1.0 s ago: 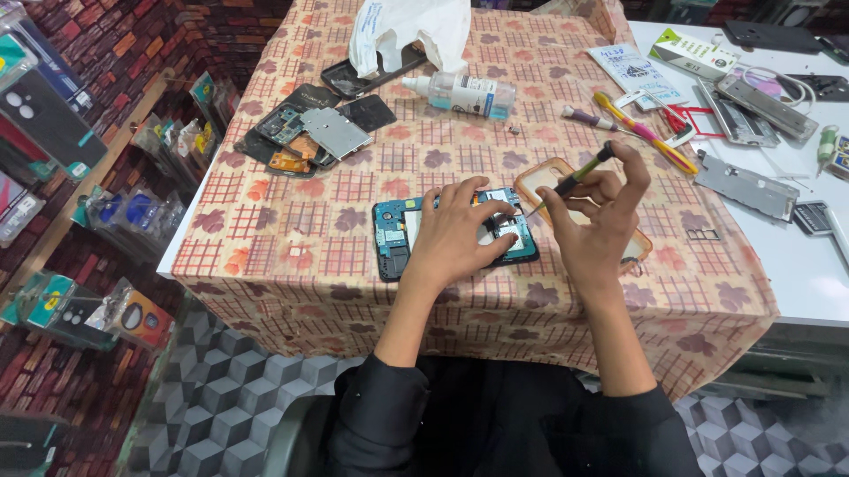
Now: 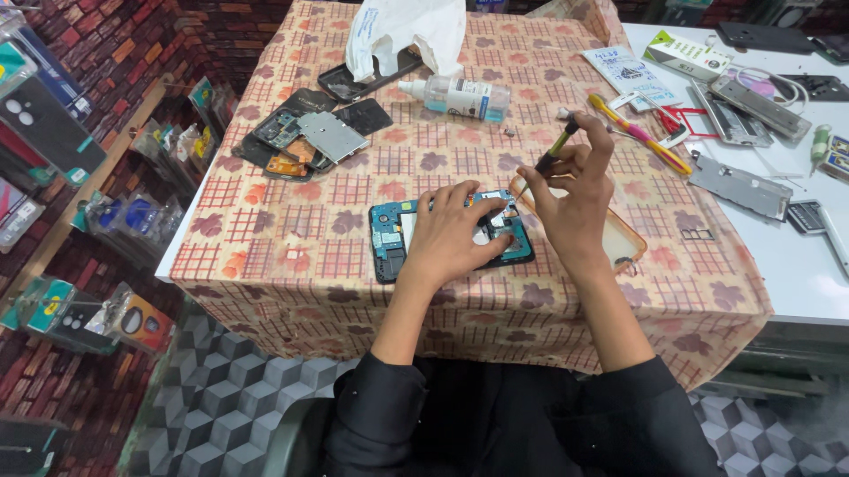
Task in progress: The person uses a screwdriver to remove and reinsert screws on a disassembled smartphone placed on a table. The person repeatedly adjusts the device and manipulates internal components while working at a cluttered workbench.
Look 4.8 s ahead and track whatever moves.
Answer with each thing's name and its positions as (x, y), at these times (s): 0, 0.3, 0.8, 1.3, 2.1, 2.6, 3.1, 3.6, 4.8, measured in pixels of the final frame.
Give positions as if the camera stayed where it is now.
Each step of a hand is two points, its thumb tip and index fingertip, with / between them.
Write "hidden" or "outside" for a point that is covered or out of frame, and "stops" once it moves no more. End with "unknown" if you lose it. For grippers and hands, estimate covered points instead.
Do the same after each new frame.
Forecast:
black and green screwdriver: (548, 160) (545, 160) (545, 159) (544, 161) (544, 160) (542, 162) (536, 161) (543, 163) (527, 165)
right hand: (523, 169)/(581, 119) (519, 171)/(576, 121) (519, 171)/(577, 120) (520, 171)/(576, 120) (519, 172)/(576, 121) (518, 173)/(573, 122) (526, 171)/(561, 118) (541, 172)/(578, 119) (513, 178)/(551, 130)

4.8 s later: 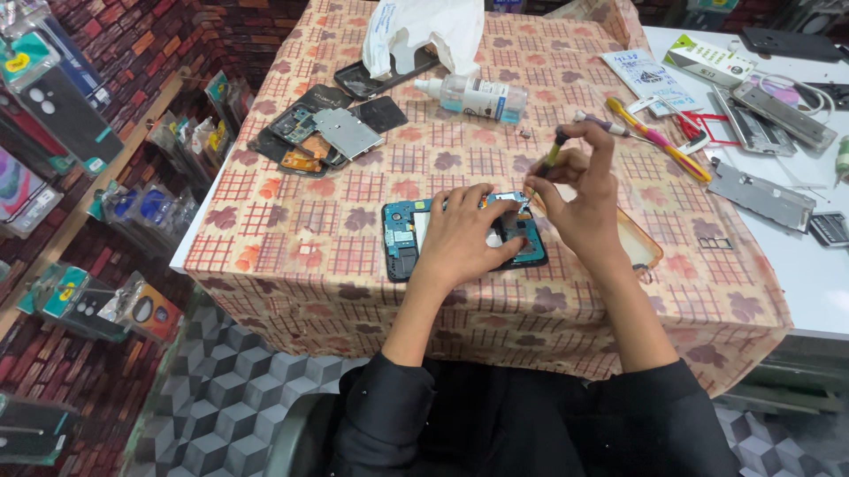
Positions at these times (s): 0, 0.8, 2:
black and green screwdriver: (545, 167) (562, 171) (594, 163)
left hand: (521, 244)/(513, 205) (522, 244)/(512, 205) (398, 288)/(397, 263)
right hand: (530, 180)/(571, 133) (539, 179)/(595, 134) (583, 170)/(636, 121)

